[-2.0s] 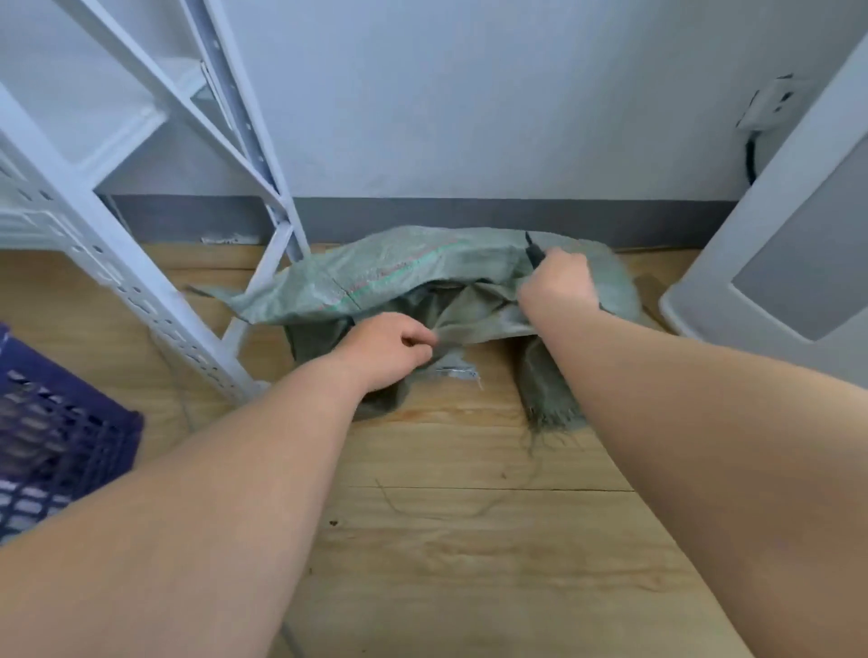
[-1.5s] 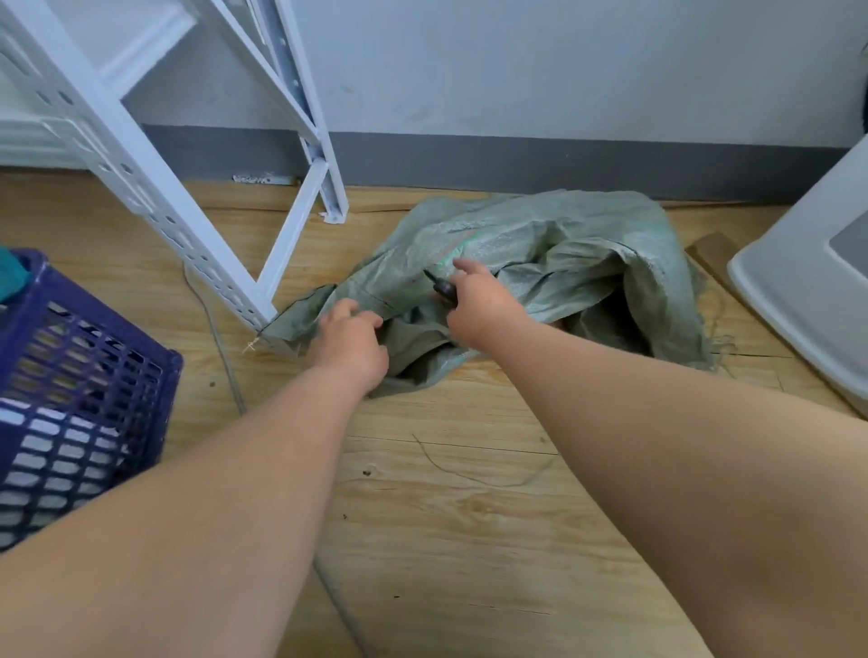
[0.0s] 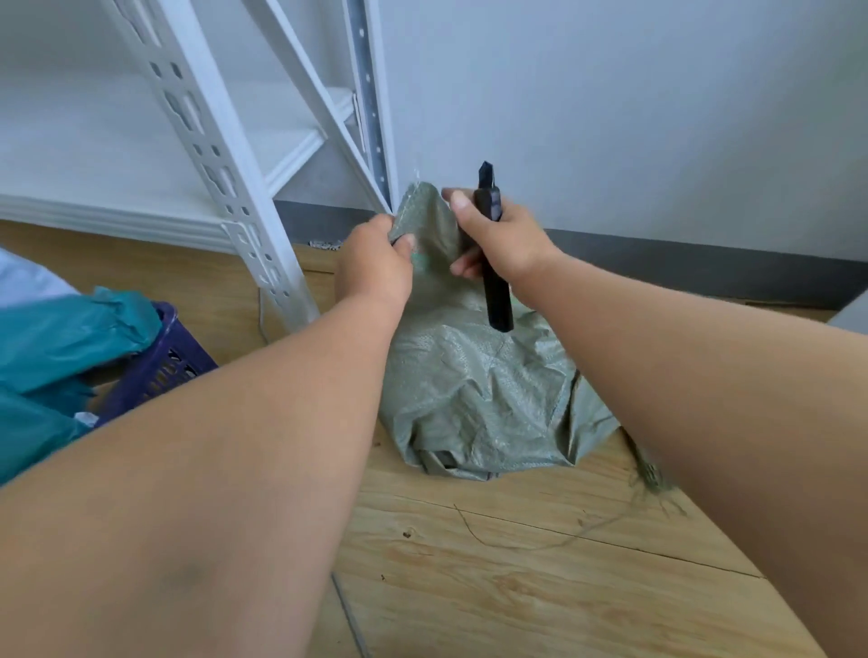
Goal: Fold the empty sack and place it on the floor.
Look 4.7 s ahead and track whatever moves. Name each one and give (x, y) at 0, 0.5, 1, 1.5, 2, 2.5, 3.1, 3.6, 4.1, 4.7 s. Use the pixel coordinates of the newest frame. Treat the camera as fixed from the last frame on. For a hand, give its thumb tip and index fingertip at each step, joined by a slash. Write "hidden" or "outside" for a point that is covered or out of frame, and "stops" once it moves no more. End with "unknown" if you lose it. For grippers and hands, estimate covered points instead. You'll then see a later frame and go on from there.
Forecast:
green woven sack: (481, 380) (551, 292) (562, 230) (589, 167) (547, 224) (530, 305) (546, 297) (530, 301) (507, 327) (495, 346)
black utility knife: (494, 251) outside outside outside outside (522, 115) (577, 116) (598, 59) (574, 190) (530, 176)
left hand: (403, 229)/(398, 238) (417, 181)/(390, 180) outside (351, 27)/(338, 16) (331, 84)/(323, 96) (312, 75)/(312, 49) (451, 100)/(438, 77) outside/(384, 6) (378, 71)/(356, 82) (405, 72)/(410, 62)
right hand: (451, 200)/(444, 209) outside outside outside outside (448, 74)/(450, 61) (513, 55)/(529, 62) outside (488, 161)/(519, 148) (435, 164)/(483, 144)

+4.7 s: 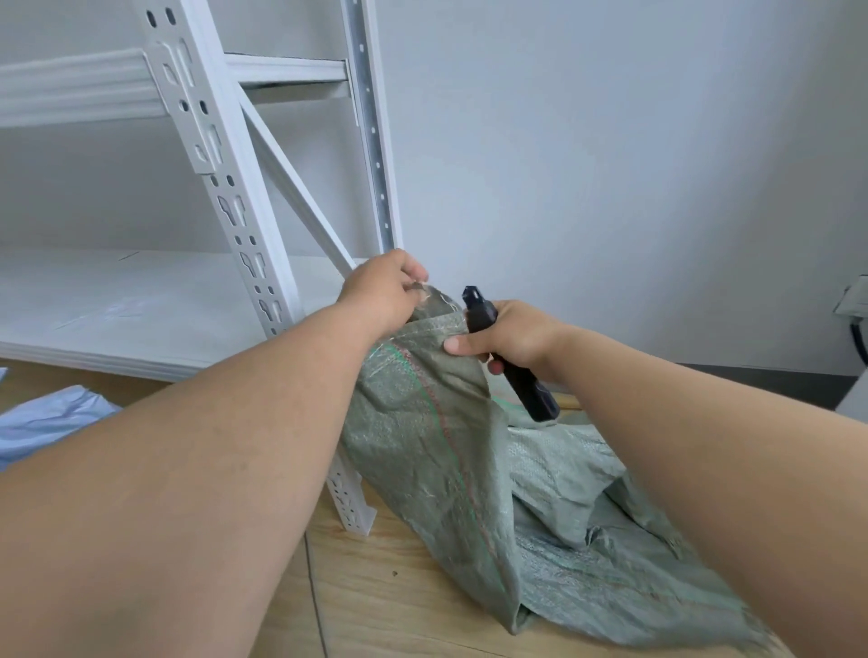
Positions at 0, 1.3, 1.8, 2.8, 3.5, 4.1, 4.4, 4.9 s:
green woven sack: (495, 482) (467, 483) (488, 445) (510, 318) (515, 386) (480, 379) (510, 364) (548, 278)
black utility knife: (509, 357) (519, 416) (546, 390) (586, 167) (587, 181) (538, 132) (582, 67) (628, 72)
left hand: (421, 287)/(424, 280) (387, 266)/(401, 262) (454, 216)/(449, 183) (505, 217)/(485, 182) (554, 203)/(510, 168) (438, 255)/(475, 230) (479, 278)/(457, 246) (577, 319)/(515, 295)
right hand: (443, 349)/(474, 337) (465, 383)/(473, 377) (480, 348)/(499, 350) (513, 132)/(541, 118) (511, 143)/(529, 159) (521, 188)/(508, 110) (601, 88)/(574, 92) (606, 34)/(585, 48)

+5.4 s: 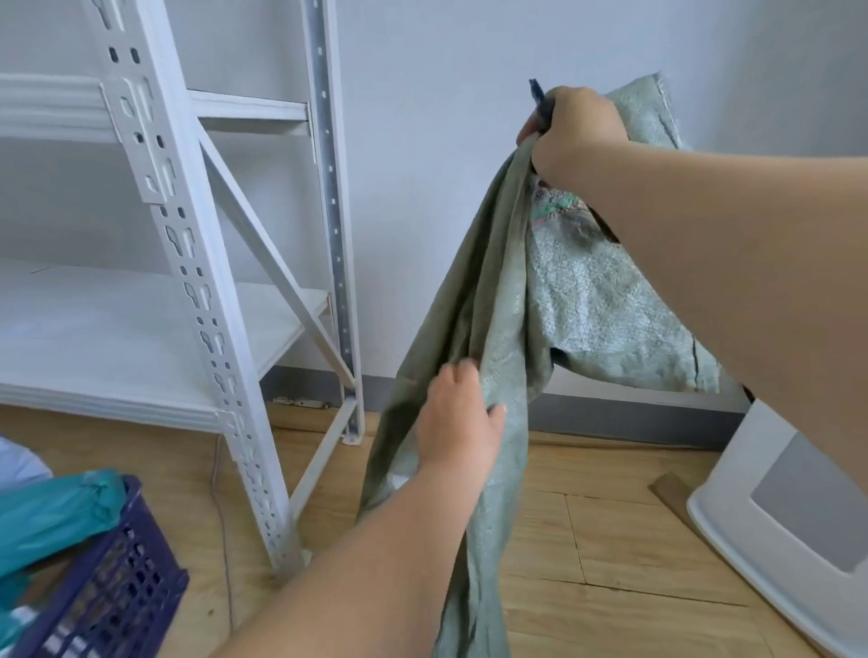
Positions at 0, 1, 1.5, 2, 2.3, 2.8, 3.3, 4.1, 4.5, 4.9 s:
green woven sack: (499, 346) (472, 429) (455, 578) (429, 485) (431, 486) (439, 459) (437, 459) (433, 443) (445, 466) (439, 466)
black utility knife: (545, 111) (579, 206) (582, 392) (555, 481) (548, 444) (590, 373) (573, 417) (593, 387) (622, 312) (523, 348)
left hand: (496, 390)/(471, 369) (445, 400)/(440, 394) (418, 405)/(426, 403) (358, 346)/(370, 337) (348, 354)/(359, 343) (346, 326)/(346, 327) (340, 312)/(341, 309) (357, 315)/(331, 322) (368, 316)/(364, 314) (444, 316)/(449, 317)
right hand: (552, 139)/(526, 135) (570, 204)/(555, 186) (528, 393)/(559, 408) (505, 416)/(522, 449) (514, 398)/(524, 405) (569, 314)/(575, 334) (535, 376)/(545, 377) (556, 334)/(565, 342) (588, 324)/(608, 321) (452, 335)/(465, 320)

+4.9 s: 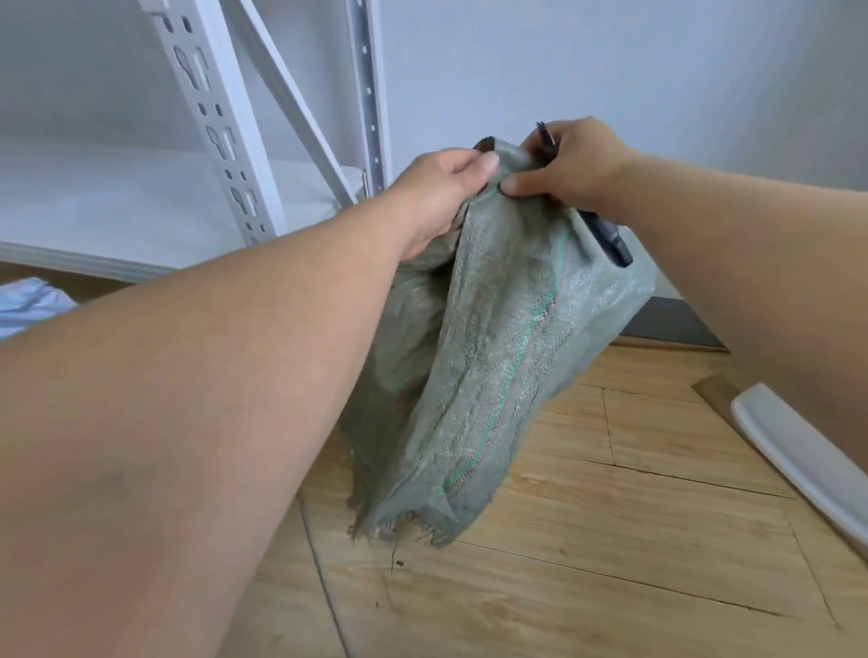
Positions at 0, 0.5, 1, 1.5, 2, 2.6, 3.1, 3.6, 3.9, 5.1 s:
green woven sack: (481, 332) (505, 333) (532, 334) (532, 375) (516, 392) (537, 478) (539, 452) (542, 490) (544, 501) (576, 565)
black utility knife: (586, 204) (602, 188) (583, 189) (584, 228) (643, 241) (622, 385) (584, 502) (551, 517) (553, 528) (615, 513)
left hand: (494, 163)/(500, 167) (490, 259)/(465, 255) (507, 279)/(506, 266) (500, 248)/(511, 216) (488, 323)/(469, 299) (467, 443)/(463, 422) (457, 513)/(467, 453) (435, 524)/(381, 518) (470, 516)/(441, 542) (520, 566)/(528, 553)
right hand: (502, 189)/(518, 170) (535, 139)/(554, 129) (508, 159)/(521, 149) (495, 255)/(494, 227) (559, 252)/(562, 245) (627, 402)/(638, 391) (524, 513)/(504, 474) (551, 526)/(551, 499) (565, 552)/(548, 529) (561, 498)/(543, 471)

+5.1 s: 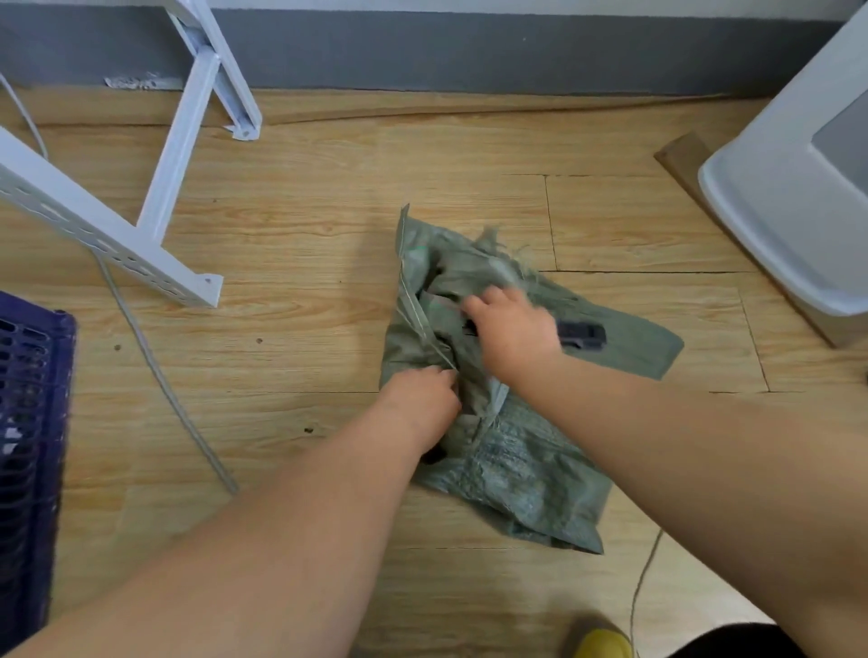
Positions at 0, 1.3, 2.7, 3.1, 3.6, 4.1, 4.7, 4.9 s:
green woven sack: (509, 400) (482, 420) (413, 388) (451, 367) (499, 385) (503, 396) (424, 329) (390, 314)
black utility knife: (556, 334) (507, 324) (438, 389) (490, 392) (520, 372) (536, 405) (495, 367) (518, 369)
left hand: (442, 414)/(453, 395) (436, 436)/(446, 364) (345, 376)/(325, 344) (407, 410)/(427, 343) (462, 431)/(471, 412) (454, 421)/(397, 371) (373, 403)/(413, 342) (378, 403)/(398, 349)
right hand: (489, 328)/(464, 297) (448, 328)/(427, 309) (397, 348)/(394, 338) (471, 332)/(478, 323) (480, 348)/(478, 316) (486, 361)/(499, 332) (472, 329)/(471, 316) (503, 327)/(505, 315)

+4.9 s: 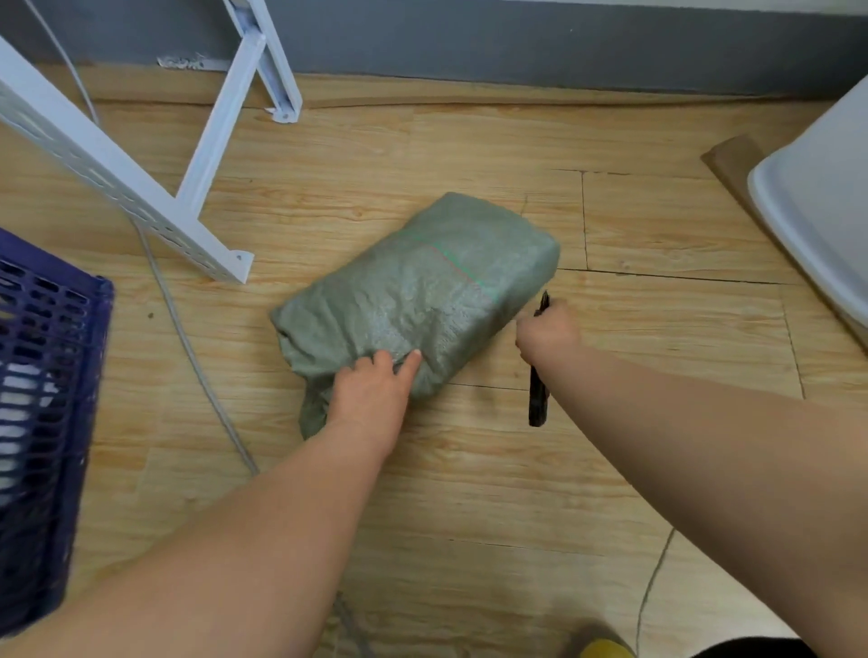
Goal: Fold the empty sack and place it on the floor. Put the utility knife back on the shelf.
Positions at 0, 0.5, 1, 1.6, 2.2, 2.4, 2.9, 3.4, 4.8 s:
green woven sack: (414, 298) (389, 310) (278, 251) (196, 280) stops
black utility knife: (540, 366) (448, 405) (399, 341) (307, 277) outside hidden hidden hidden hidden
left hand: (395, 388)/(419, 336) (407, 379)/(378, 338) (326, 363)/(289, 313) (309, 306)/(298, 291) outside unknown
right hand: (527, 322)/(530, 310) (413, 359)/(420, 365) (367, 311)/(370, 309) (277, 219)/(277, 240) outside unknown

